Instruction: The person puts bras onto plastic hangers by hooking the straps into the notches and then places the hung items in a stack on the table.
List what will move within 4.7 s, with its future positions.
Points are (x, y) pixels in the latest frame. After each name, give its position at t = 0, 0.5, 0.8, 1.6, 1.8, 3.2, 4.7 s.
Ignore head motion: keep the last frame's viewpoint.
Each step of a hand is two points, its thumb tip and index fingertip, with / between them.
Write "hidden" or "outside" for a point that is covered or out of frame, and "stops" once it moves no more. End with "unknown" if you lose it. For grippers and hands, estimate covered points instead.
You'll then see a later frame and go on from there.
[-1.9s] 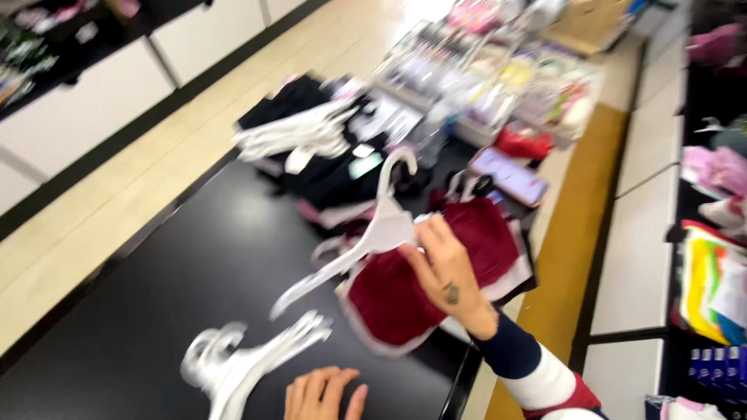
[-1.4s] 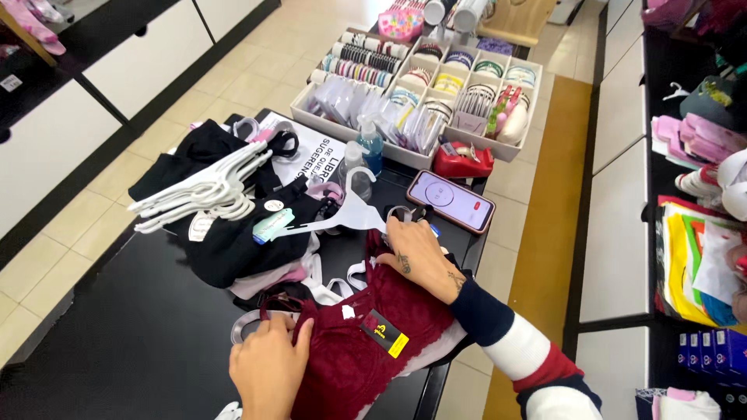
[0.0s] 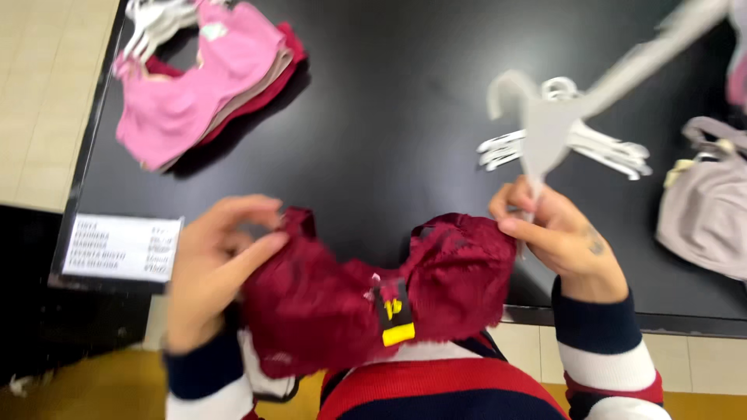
burgundy lace bra: (383, 297) (327, 238) (271, 217) (348, 244) (348, 245) (341, 232) (343, 231)
white plastic hanger: (546, 126) (447, 133) (455, 116) (446, 138) stops
left hand: (282, 238)/(277, 210) (279, 202)/(273, 174) (255, 240)/(271, 224) (338, 223)/(329, 193) (338, 228)/(327, 201) (321, 218)/(332, 218) (326, 212)/(331, 212)
right hand: (502, 222)/(532, 214) (433, 202)/(446, 191) (436, 167)/(444, 178) (426, 177)/(436, 163) (356, 220)/(363, 205) (355, 222)/(349, 230) (357, 222)/(354, 235)

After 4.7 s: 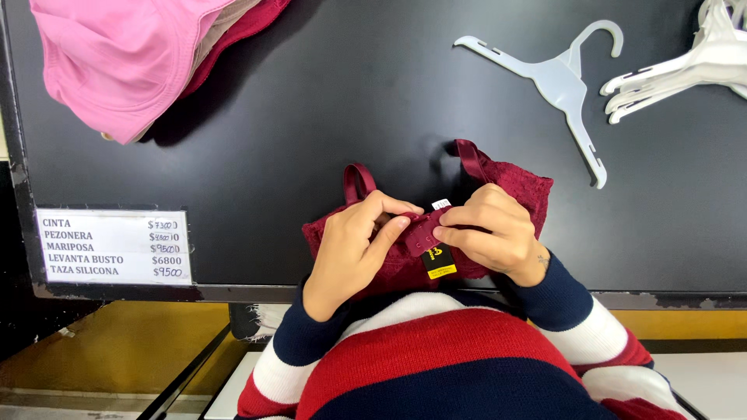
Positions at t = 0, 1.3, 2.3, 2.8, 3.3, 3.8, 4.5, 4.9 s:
left hand: (408, 217)/(410, 214) (410, 223)/(389, 227) (418, 227)/(400, 228) (420, 234)/(406, 227) (414, 236)/(402, 249) (418, 228)/(401, 231) (420, 235)/(403, 236) (414, 236)/(394, 235)
right hand: (452, 229)/(439, 238) (421, 206)/(418, 201) (431, 209)/(425, 208) (432, 209)/(427, 205) (433, 228)/(431, 210) (424, 229)/(431, 191) (430, 229)/(445, 187) (430, 230)/(439, 191)

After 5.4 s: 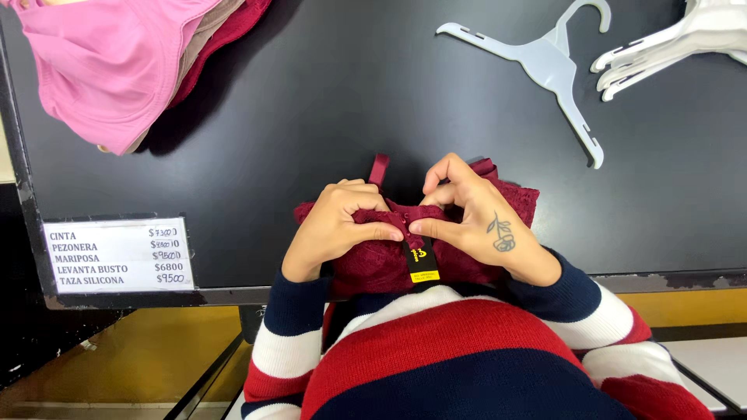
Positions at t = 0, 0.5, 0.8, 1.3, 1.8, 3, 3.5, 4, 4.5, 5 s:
burgundy lace bra: (417, 240) (413, 240) (413, 241) (410, 242) (416, 229) (399, 223) (404, 206) (413, 194) (401, 250) (406, 262)
white plastic hanger: (549, 63) (549, 63) (549, 63) (549, 63) (549, 63) (549, 63) (548, 63) (543, 47) (501, 148) (440, 164)
left hand: (405, 232)/(389, 231) (403, 235)/(382, 234) (406, 227)/(380, 231) (384, 221)/(356, 216) (330, 166)/(320, 152) (316, 202)/(298, 195) (327, 197)/(318, 178) (325, 182)/(309, 183) (321, 213)/(334, 197) (343, 237)/(334, 179)
right hand: (416, 226)/(424, 193) (413, 224)/(411, 208) (412, 216)/(404, 216) (437, 202)/(444, 202) (498, 165)/(511, 120) (504, 165)/(492, 138) (541, 114)/(574, 114) (552, 103)/(574, 101) (531, 153)/(525, 176) (470, 171)/(467, 180)

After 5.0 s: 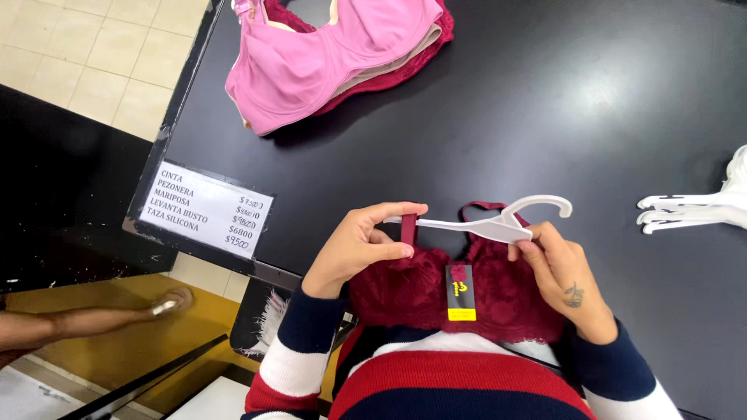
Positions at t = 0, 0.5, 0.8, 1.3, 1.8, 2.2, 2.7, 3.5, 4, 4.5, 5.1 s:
burgundy lace bra: (455, 292) (464, 302) (461, 291) (464, 289) (473, 279) (456, 283) (464, 286) (470, 284) (469, 300) (466, 295) (466, 292)
white plastic hanger: (504, 228) (513, 231) (503, 231) (506, 223) (470, 178) (397, 166) (399, 179) (400, 181) (490, 199) (435, 172) (440, 211)
left hand: (412, 252)/(420, 207) (414, 246)/(422, 199) (413, 230)/(411, 188) (409, 228)/(410, 216) (416, 203)/(426, 204) (375, 197)/(384, 205) (376, 211)/(381, 217) (379, 214)/(382, 220) (469, 246)/(480, 218) (476, 239)/(445, 228) (418, 228)/(416, 240)
right hand: (523, 244)/(517, 251) (528, 242)/(521, 245) (523, 242)/(515, 247) (526, 232)/(515, 238) (573, 202)/(565, 188) (493, 223)/(512, 222) (515, 252)/(527, 223) (528, 243)/(557, 206) (507, 275)/(521, 248) (496, 261)/(488, 265) (569, 241)/(555, 242)

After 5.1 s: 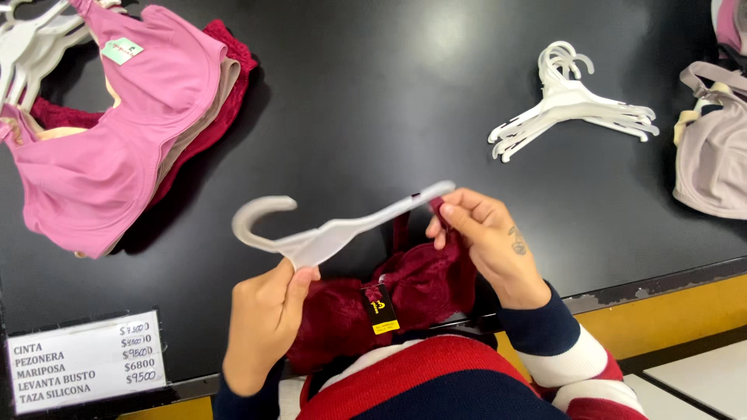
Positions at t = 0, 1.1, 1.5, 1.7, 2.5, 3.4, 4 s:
burgundy lace bra: (379, 303) (377, 292) (379, 290) (373, 295) (373, 326) (335, 289) (190, 172)
white plastic hanger: (317, 243) (348, 267) (352, 270) (335, 263) (358, 259) (250, 198) outside
left hand: (304, 271)/(312, 280) (332, 291)/(330, 287) (330, 292)/(327, 295) (319, 287)/(317, 302) (328, 299)/(320, 322) (112, 314)/(81, 259) (55, 262)/(63, 267)
right hand: (442, 208)/(433, 214) (421, 213)/(419, 209) (439, 198)/(453, 189) (452, 206)/(429, 195) (401, 254)/(396, 239) (281, 208)/(322, 249) outside

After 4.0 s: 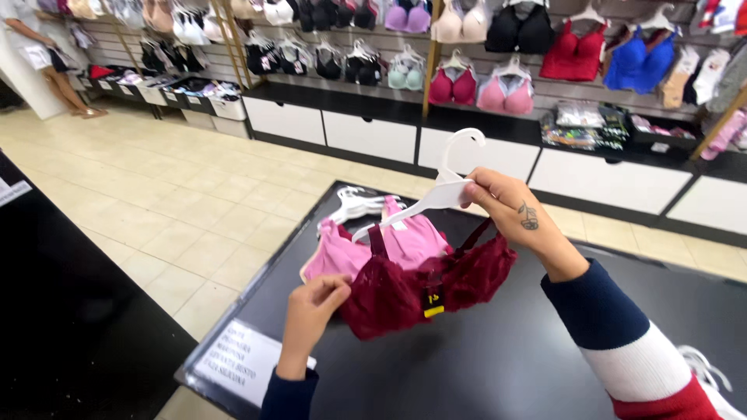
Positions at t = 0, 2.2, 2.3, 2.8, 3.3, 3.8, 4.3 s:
burgundy lace bra: (430, 286) hidden hidden hidden hidden (344, 254) (344, 254)
white plastic hanger: (449, 192) hidden hidden hidden hidden hidden (372, 234)
clear plastic hanger: hidden outside outside outside outside outside (604, 357)
left hand: (348, 289)/(348, 293) outside outside outside outside outside (423, 368)/(440, 364)
right hand: (466, 185)/(466, 206) outside outside outside outside outside (580, 408)/(603, 404)

